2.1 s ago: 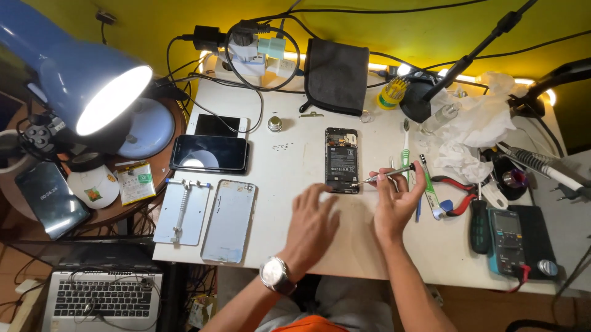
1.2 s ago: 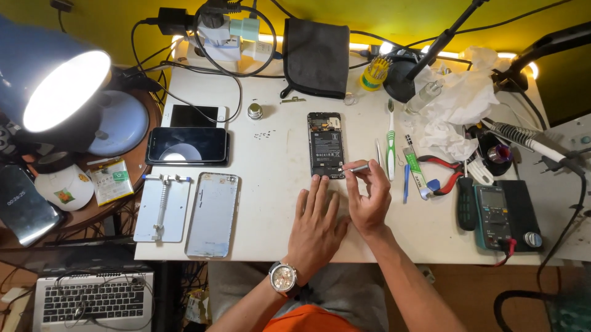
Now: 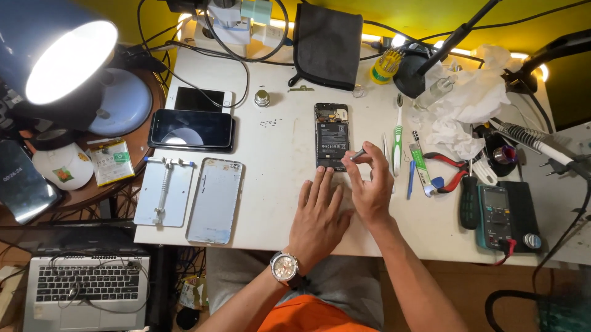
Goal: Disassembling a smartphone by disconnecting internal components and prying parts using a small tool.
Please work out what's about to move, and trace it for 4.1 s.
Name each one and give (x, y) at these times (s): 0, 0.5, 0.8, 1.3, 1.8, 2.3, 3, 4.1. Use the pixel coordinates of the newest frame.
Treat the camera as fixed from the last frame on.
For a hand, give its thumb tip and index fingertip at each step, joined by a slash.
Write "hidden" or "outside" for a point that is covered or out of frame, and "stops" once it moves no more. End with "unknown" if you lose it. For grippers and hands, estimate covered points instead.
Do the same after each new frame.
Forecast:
silver precision screwdriver: (356, 155) (354, 153) (354, 152) (353, 150) (358, 149) (356, 152) (357, 155) (373, 155)
right hand: (348, 161)/(367, 144) (351, 160)/(362, 139) (350, 158)/(361, 139) (342, 158)/(363, 133) (353, 156)/(370, 134) (350, 160)/(366, 138) (342, 160)/(369, 142) (370, 162)/(403, 137)

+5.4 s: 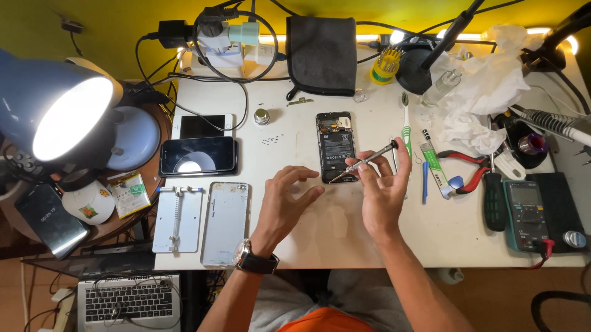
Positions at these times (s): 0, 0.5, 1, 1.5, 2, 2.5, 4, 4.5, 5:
silver precision screwdriver: (364, 161) (377, 156) (397, 166) (380, 175) (379, 171) (366, 169) (371, 164) (367, 166) (374, 161)
left hand: (323, 189)/(319, 176) (293, 165)/(295, 165) (259, 145)/(264, 138) (356, 211)/(356, 191) (363, 218)/(356, 195) stops
right hand: (364, 167)/(401, 139) (375, 162)/(417, 138) (390, 172)/(434, 158) (374, 179)/(405, 166) (373, 177)/(401, 163) (355, 175)/(375, 155) (371, 170)/(382, 147) (361, 172)/(378, 150) (374, 171)/(386, 146)

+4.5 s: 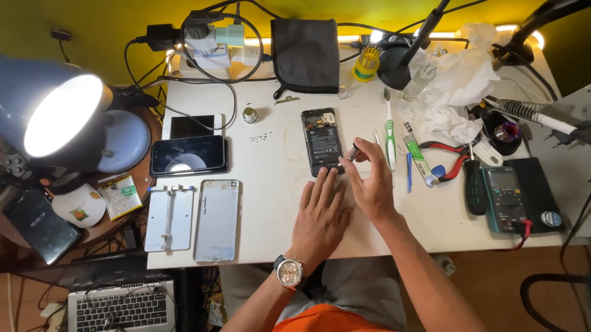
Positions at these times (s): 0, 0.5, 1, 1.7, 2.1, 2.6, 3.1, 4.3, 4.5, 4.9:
opened black smartphone: (323, 142) (323, 142) (323, 142) (323, 142) (323, 142) (323, 142) (323, 142) (320, 156) (321, 161) (321, 162)
silver precision screwdriver: (351, 155) (359, 151) (358, 155) (321, 156) (299, 145) (357, 147) (383, 157) (357, 165) stops
left hand: (349, 209)/(345, 185) (350, 209)/(344, 184) (349, 208)/(343, 184) (301, 182)/(299, 181) (283, 173)/(283, 171) (245, 138)/(247, 133) (331, 194)/(337, 178) (333, 192)/(318, 183) (336, 193)/(316, 189) (326, 181)/(310, 169)
right hand: (346, 160)/(359, 138) (357, 159)/(367, 133) (354, 160)/(370, 137) (334, 158)/(364, 125) (316, 149)/(345, 119) (370, 152)/(398, 133) (381, 158)/(415, 138) (378, 162)/(383, 156) (378, 162)/(383, 160) (378, 164)/(382, 166)

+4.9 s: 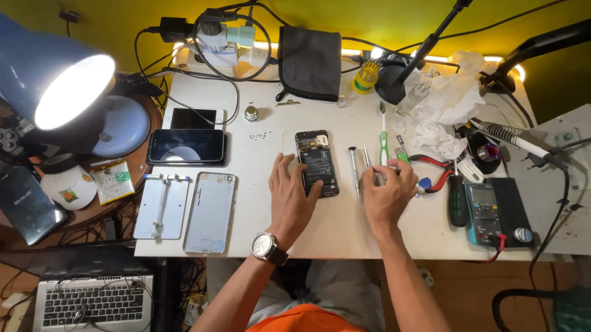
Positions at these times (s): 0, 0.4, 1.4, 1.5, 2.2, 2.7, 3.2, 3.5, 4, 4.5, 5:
opened black smartphone: (317, 164) (317, 164) (314, 152) (312, 150) (309, 154) (304, 154) (299, 153) stops
metal tweezers: (368, 162) (364, 160) (366, 170) (366, 170) (366, 170) (366, 170) (366, 170) (364, 167) (363, 166) (347, 181) (344, 186)
left hand: (320, 184)/(306, 171) (289, 175)/(290, 163) (310, 171)/(305, 153) (307, 171)/(305, 151) (290, 167)/(302, 158) (285, 171)/(298, 158) (279, 171)/(283, 152) stops
right hand: (370, 172)/(374, 174) (346, 176)/(344, 173) (330, 161)/(334, 144) (328, 166)/(331, 145) (332, 181)/(328, 152) (322, 185)/(319, 153) (365, 168)/(364, 160) (368, 171)/(365, 162) (369, 174)/(371, 164) (357, 188)/(353, 179) (352, 199)/(344, 175)

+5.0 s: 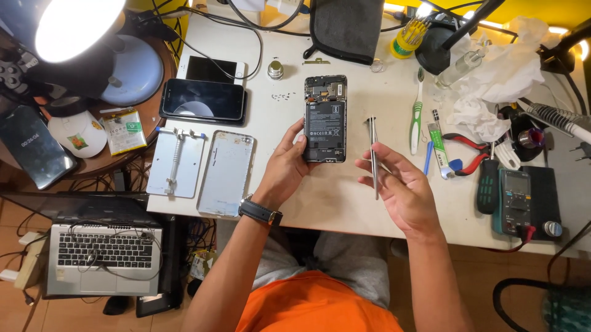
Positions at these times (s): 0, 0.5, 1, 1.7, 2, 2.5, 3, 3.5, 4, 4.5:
metal tweezers: (374, 160) (393, 157) (382, 155) (377, 160) (392, 157) (368, 183) (371, 183) (372, 164) (383, 169) (400, 162)
left hand: (301, 136)/(307, 117) (301, 136)/(306, 116) (304, 135)/(308, 115) (305, 136)/(308, 117) (305, 136)/(311, 123) (304, 134)/(310, 123) (309, 138)/(311, 122) stops
right hand: (380, 176)/(374, 148) (378, 159)/(378, 152) (359, 159)/(369, 148) (356, 158)/(366, 153) (365, 157)/(381, 151) (343, 165)/(354, 166) (352, 171)/(353, 166) (357, 160)/(363, 156) (365, 163)/(372, 159) (368, 155)/(382, 153)

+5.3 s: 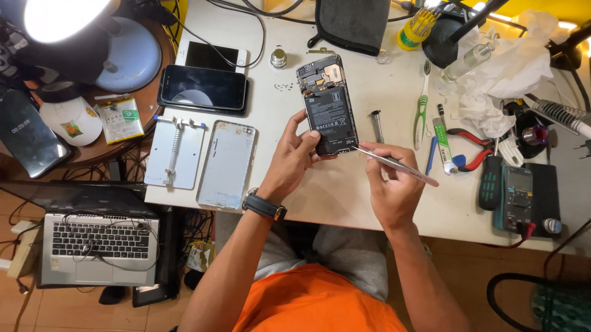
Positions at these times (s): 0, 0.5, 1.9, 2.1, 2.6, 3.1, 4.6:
metal tweezers: (395, 166) (397, 151) (399, 139) (395, 144) (398, 154) (389, 159) (393, 152)
right hand: (367, 153)/(372, 154) (370, 149)/(375, 147) (369, 147)/(376, 139) (368, 149)/(374, 140) (369, 151)/(373, 145) (367, 150)/(364, 150) (365, 149)/(368, 146)

